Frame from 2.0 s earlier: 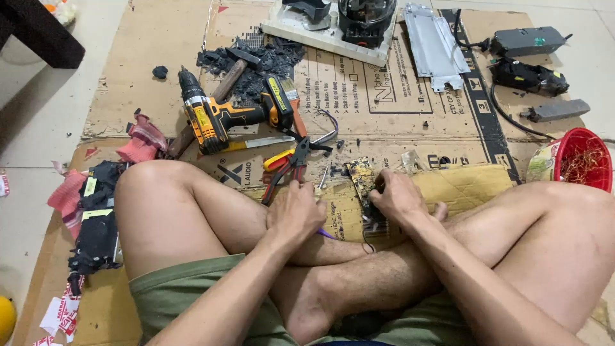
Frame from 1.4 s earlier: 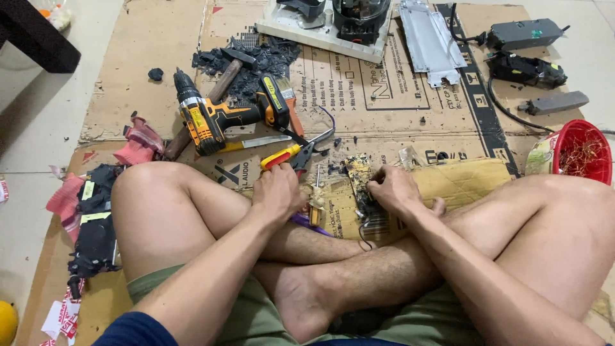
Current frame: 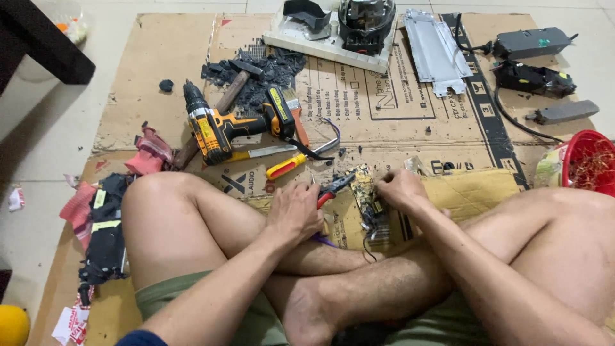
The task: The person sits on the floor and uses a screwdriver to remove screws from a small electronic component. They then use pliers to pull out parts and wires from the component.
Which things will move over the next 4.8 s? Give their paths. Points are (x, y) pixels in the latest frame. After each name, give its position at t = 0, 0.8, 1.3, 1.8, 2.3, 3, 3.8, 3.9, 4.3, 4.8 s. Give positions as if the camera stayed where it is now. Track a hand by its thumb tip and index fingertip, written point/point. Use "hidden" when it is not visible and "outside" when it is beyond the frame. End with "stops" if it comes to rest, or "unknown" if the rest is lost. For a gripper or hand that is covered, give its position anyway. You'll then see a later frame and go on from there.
red and black pliers: (328, 192) (340, 170) (342, 172) (339, 182) (346, 189) (349, 192) (326, 211) (319, 214) (321, 212) (328, 199)
left hand: (314, 211)/(314, 199) (334, 194)/(326, 175) (336, 195)/(328, 176) (321, 195)/(324, 177) (337, 206)/(333, 184) (351, 217)/(357, 183) (345, 210)/(339, 201) (355, 213)/(347, 200) (349, 210)/(346, 201) (351, 214)/(347, 195)
right hand: (374, 190)/(377, 191) (393, 93)/(392, 80) (409, 119)/(408, 111) (565, 158)/(564, 155) (388, 221)/(408, 219) (381, 212)/(398, 209) (368, 226)/(393, 212) (369, 226)/(392, 212) (374, 213)/(393, 203) (370, 222)/(389, 202)

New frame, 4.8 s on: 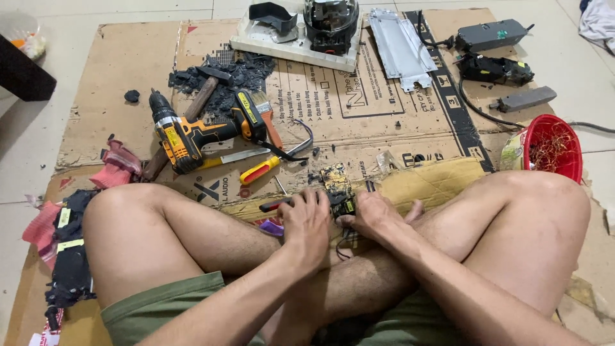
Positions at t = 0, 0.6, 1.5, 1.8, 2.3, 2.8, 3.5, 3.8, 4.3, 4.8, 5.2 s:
red and black pliers: (296, 202) (293, 204) (320, 231) (317, 219) (289, 198) (249, 170) (256, 183) stops
small pale-handled screwdriver: (282, 187) (282, 187) (282, 187) (282, 187) hidden hidden (260, 222) (257, 224) (282, 217) hidden hidden
small circuit board with wires: (341, 197) (345, 197) (344, 196) (346, 197) (341, 196) (341, 196) (334, 181) (330, 189) (328, 197) (329, 195) (324, 198)
left hand: (322, 215)/(317, 197) (325, 216)/(324, 193) (334, 220)/(331, 229) (332, 221)/(332, 219) (303, 200)/(303, 191) (285, 201)/(265, 179) (299, 220)/(295, 208) (301, 220)/(301, 216) (310, 219)/(310, 217) (328, 221)/(328, 224) (315, 216)/(321, 217)
right hand: (338, 222)/(357, 200) (334, 228)/(359, 216) (343, 230)/(363, 214) (353, 193)/(353, 181) (466, 115)/(464, 118) (373, 180)/(368, 156) (335, 195)/(346, 189) (327, 199)/(341, 193) (323, 202)/(338, 188) (336, 203)/(337, 191) (330, 209)/(336, 196)

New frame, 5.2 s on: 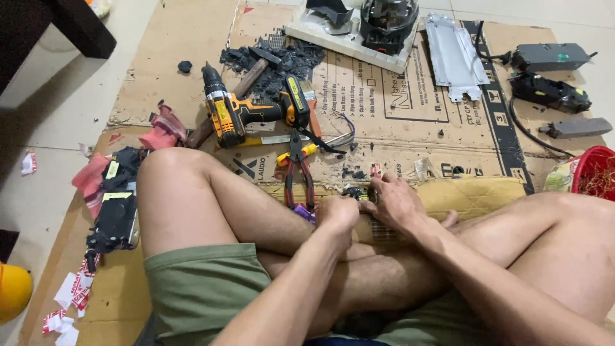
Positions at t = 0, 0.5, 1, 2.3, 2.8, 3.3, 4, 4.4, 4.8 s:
small pale-handled screwdriver: hidden hidden hidden (346, 199) (340, 199) (334, 195) (337, 198) (341, 203) (331, 198)
small circuit board with wires: (359, 193) (360, 195) hidden (365, 198) (366, 200) (362, 194) (373, 219) (368, 216) (362, 206)
left hand: (351, 208)/(355, 210) (356, 210)/(356, 212) (360, 208)/(360, 211) (350, 210)/(355, 211) (339, 200)/(343, 199) (340, 201)/(334, 199) (344, 209)/(336, 198) (350, 217)/(348, 217) (344, 208)/(337, 205)
right hand: (363, 205)/(370, 193) (366, 204)/(370, 189) (371, 199)/(371, 187) (370, 211)/(377, 200) (376, 209)/(377, 197) (360, 199)/(355, 183) (343, 173)/(353, 175) (362, 179)/(362, 168) (354, 214)/(370, 194)

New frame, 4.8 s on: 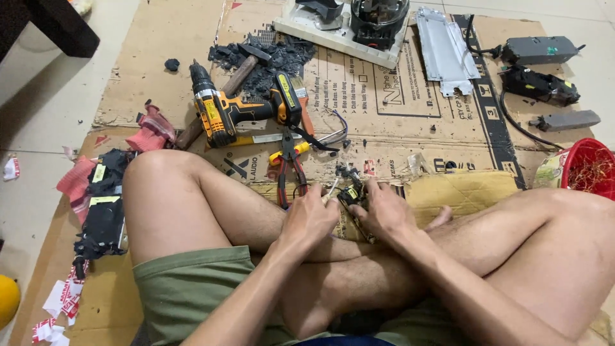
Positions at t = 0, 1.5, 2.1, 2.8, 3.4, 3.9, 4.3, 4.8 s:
small pale-handled screwdriver: (327, 196) hidden (346, 207) (347, 204) hidden hidden hidden hidden
small circuit board with wires: (357, 204) (361, 190) (363, 199) (362, 200) (355, 176) (366, 206) (363, 192) (365, 190)
left hand: (340, 207)/(333, 204) (365, 217)/(362, 222) (349, 221)/(349, 227) (347, 214)/(353, 215) (374, 202)/(370, 207) (350, 202)/(347, 211) (370, 218)/(362, 223) (352, 209)/(343, 200)
right hand: (350, 212)/(365, 191) (371, 193)/(376, 190) (356, 207)/(372, 190) (354, 210)/(374, 192) (372, 199)/(375, 195) (364, 204)/(370, 203) (362, 206)/(370, 204) (360, 200)/(372, 200)

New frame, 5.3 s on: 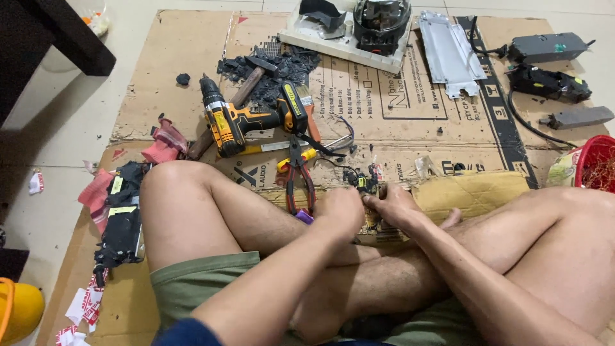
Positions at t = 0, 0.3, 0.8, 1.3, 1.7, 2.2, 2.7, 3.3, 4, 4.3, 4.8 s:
small pale-handled screwdriver: hidden hidden hidden (339, 199) (348, 202) (350, 202) (355, 200) (355, 205) hidden hidden hidden
small circuit board with wires: (372, 196) (372, 201) (373, 189) (372, 198) (369, 197) (367, 198) (368, 198) (370, 197) (372, 195) (370, 177) (370, 193)
left hand: (356, 206)/(352, 201) (353, 204)/(355, 206) (362, 214)/(352, 197) (346, 208)/(346, 204) (355, 213)/(360, 202) (356, 214)/(360, 205) (359, 213)/(363, 210) (355, 217)/(356, 214) (363, 212)/(358, 209) (373, 203)/(368, 203) (360, 205)/(360, 209)
right hand: (365, 200)/(376, 204) (364, 202)/(379, 205) (370, 202)/(381, 207) (376, 196)/(383, 189) (363, 207)/(373, 166) (363, 207)/(367, 169) (363, 207)/(366, 179) (364, 211)/(386, 191) (366, 212)/(385, 193) (375, 204)/(386, 191) (370, 213)/(384, 192)

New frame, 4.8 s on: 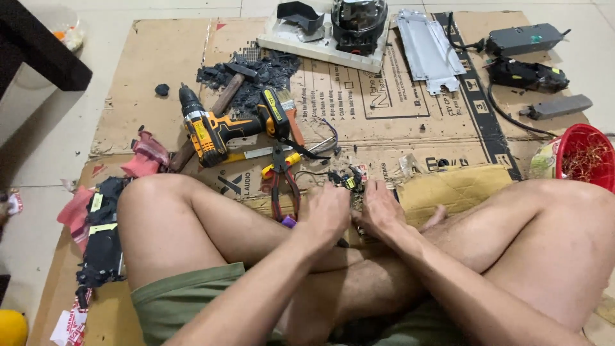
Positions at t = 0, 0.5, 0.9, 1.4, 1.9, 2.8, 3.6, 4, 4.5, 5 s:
small pale-handled screwdriver: hidden hidden (338, 201) (338, 198) hidden hidden (312, 197) (330, 199) (332, 197) (324, 200)
left hand: (343, 208)/(345, 212) (365, 189)/(360, 195) (337, 206)/(342, 201) (329, 208)/(337, 210) (334, 199)/(335, 205) (336, 198)/(335, 197) (320, 205)/(319, 196) (335, 209)/(343, 203) (333, 212)/(338, 209) (322, 204)/(328, 197)
right hand: (357, 215)/(370, 193) (357, 206)/(368, 188) (350, 213)/(366, 191) (351, 214)/(368, 193) (351, 215)/(368, 193) (351, 210)/(366, 189) (359, 196)/(365, 185) (350, 199)/(350, 173) (346, 201)/(345, 176) (349, 200)/(347, 180)

